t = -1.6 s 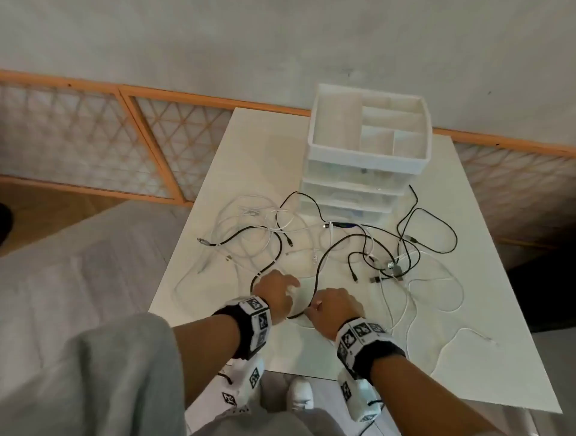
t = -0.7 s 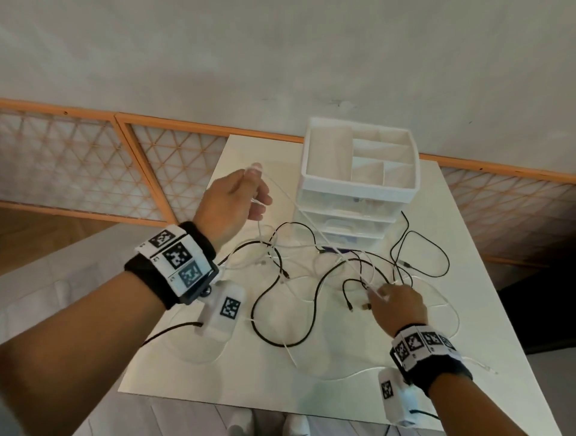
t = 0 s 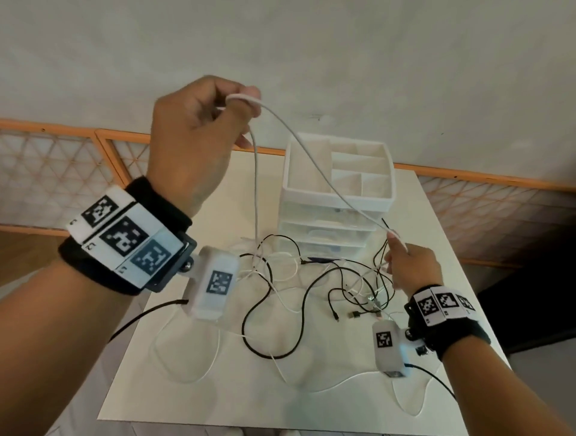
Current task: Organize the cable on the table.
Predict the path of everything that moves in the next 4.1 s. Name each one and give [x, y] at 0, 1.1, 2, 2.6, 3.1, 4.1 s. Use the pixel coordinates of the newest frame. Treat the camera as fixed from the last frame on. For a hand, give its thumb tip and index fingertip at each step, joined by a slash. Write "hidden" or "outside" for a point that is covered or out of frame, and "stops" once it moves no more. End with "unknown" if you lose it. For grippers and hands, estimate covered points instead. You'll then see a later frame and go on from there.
bunch of white cables: [311, 160] [339, 223] [310, 257] [286, 289] [277, 287] [331, 227]
left hand: [250, 101]/[258, 103] [252, 261]/[237, 291] [268, 251]/[278, 261] [246, 318]/[252, 323] [253, 331]/[256, 311] [330, 227]/[339, 245]
right hand: [390, 228]/[384, 261] [447, 182]/[434, 222] [405, 272]/[399, 243] [327, 327]/[327, 321] [297, 352]/[302, 353] [359, 196]/[355, 180]

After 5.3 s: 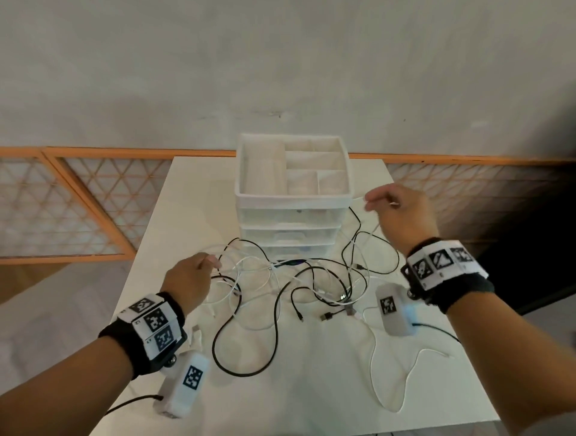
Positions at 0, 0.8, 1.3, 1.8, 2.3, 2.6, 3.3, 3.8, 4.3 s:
bunch of white cables: [270, 265] [295, 213] [274, 246] [272, 279] [261, 319] [242, 304] [267, 235] [247, 271] [277, 232]
thick black cable: [275, 351] [275, 351] [275, 351] [275, 351] [275, 351] [275, 351] [285, 244] [271, 238] [298, 204]
left hand: [207, 259]/[223, 268] [222, 274]/[218, 297] [249, 251]/[242, 277] [246, 303]/[213, 326] [229, 335]/[238, 345] [210, 338]/[225, 344] [256, 258]/[262, 277] [256, 201]/[267, 216] [221, 201]/[222, 226]
right hand: [376, 203]/[363, 200] [380, 140]/[374, 146] [304, 266]/[299, 226] [339, 242]/[337, 231] [266, 320]/[274, 319] [261, 340]/[246, 306] [300, 219]/[287, 214] [313, 255]/[286, 232] [377, 211]/[376, 214]

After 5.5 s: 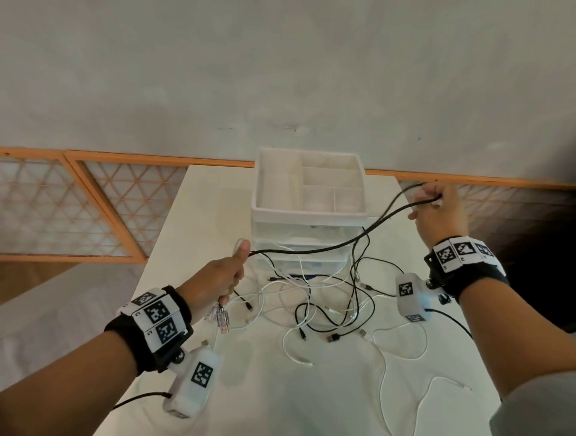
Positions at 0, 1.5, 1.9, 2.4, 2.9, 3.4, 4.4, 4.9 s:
bunch of white cables: [284, 261] [279, 297] [273, 323] [248, 320] [270, 294] [268, 312] [284, 220] [286, 186]
thick black cable: [351, 241] [317, 302] [294, 296] [287, 305] [292, 291] [280, 291] [284, 282] [288, 282]
left hand: [251, 243]/[238, 278] [225, 318]/[228, 337] [248, 343]/[250, 358] [220, 373]/[203, 364] [258, 299]/[235, 309] [258, 266]/[260, 284] [203, 241]/[200, 264] [267, 208]/[271, 223]
right hand: [422, 196]/[424, 186] [355, 296]/[357, 262] [286, 323]/[282, 307] [262, 371]/[263, 374] [279, 308]/[272, 319] [271, 316]/[268, 329] [379, 207]/[379, 211] [329, 166]/[315, 185]

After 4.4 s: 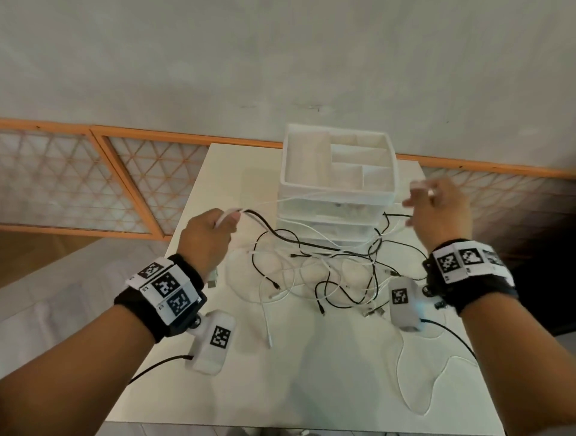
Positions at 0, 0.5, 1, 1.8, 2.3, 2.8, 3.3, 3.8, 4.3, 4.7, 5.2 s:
bunch of white cables: [315, 194] [326, 155] [339, 206] [338, 193] [397, 217] [380, 230] [348, 229] [356, 219] [342, 205] [319, 244] [317, 184]
thick black cable: [324, 247] [330, 245] [338, 267] [335, 252] [358, 256] [342, 263] [344, 259] [362, 217] [356, 224] [328, 229] [343, 244]
left hand: [235, 211]/[232, 233] [302, 179]/[305, 194] [270, 252]/[266, 263] [238, 199]/[246, 216] [336, 205]/[341, 219] [275, 240]/[272, 253] [277, 206]/[290, 229] [348, 190]/[351, 224] [265, 210]/[262, 240] [233, 209]/[226, 233] [253, 216]/[253, 223]
right hand: [412, 184]/[411, 188] [376, 133]/[359, 152] [452, 146]/[446, 136] [431, 204]/[434, 221] [421, 111]/[389, 142] [452, 134]/[436, 143] [437, 186]/[419, 160] [327, 236]/[336, 237] [432, 200]/[420, 189] [405, 229]/[411, 227] [360, 212]/[365, 212]

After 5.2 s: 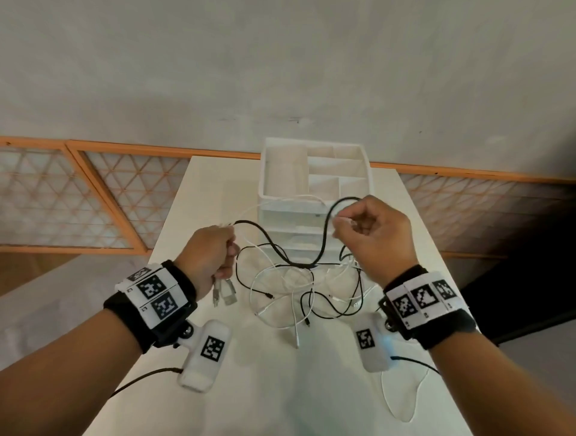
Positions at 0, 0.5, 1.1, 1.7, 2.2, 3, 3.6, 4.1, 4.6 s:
bunch of white cables: [292, 198] [293, 261] [288, 266] [294, 270] [282, 234] [309, 160] [307, 205] [316, 218] [323, 240]
thick black cable: [320, 256] [316, 200] [297, 263] [291, 301] [289, 314] [273, 316] [277, 320] [273, 327] [289, 319]
left hand: [231, 231]/[230, 238] [197, 214]/[203, 216] [205, 176]/[213, 182] [180, 225]/[184, 229] [251, 208]/[253, 217] [190, 175]/[191, 200] [202, 192]/[194, 204] [219, 219]/[205, 225] [264, 211]/[260, 222]
right hand: [335, 224]/[339, 224] [406, 173]/[405, 173] [377, 256]/[366, 255] [419, 145]/[397, 160] [289, 235]/[286, 257] [440, 117]/[424, 129] [435, 169]/[425, 162] [449, 209]/[438, 205] [395, 186]/[382, 180]

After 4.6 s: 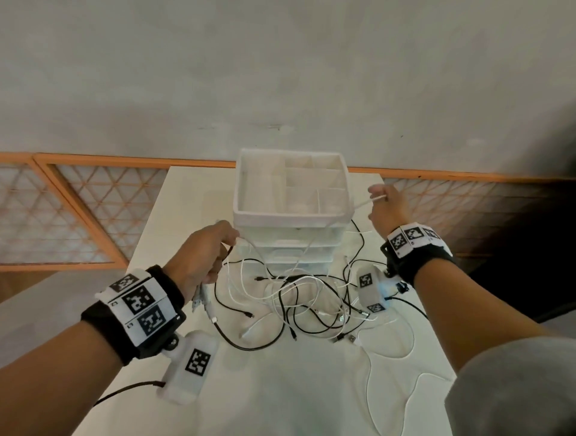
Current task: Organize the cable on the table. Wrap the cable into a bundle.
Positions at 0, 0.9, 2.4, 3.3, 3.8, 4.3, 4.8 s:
bunch of white cables: [301, 256] [281, 239] [336, 193] [300, 171] [362, 151] [317, 194] [306, 184]
thick black cable: [265, 346] [260, 347] [372, 283] [330, 204] [391, 174] [340, 205] [328, 187]
left hand: [237, 230]/[233, 242] [267, 190]/[260, 245] [275, 288]/[258, 299] [179, 211]/[189, 234] [303, 252]/[302, 277] [215, 234]/[229, 263] [185, 224]/[201, 250]
right hand: [375, 196]/[362, 190] [248, 272]/[265, 277] [401, 149]/[392, 155] [402, 144]/[398, 142] [400, 73]/[396, 61] [394, 151]/[402, 157] [402, 130]/[410, 135]

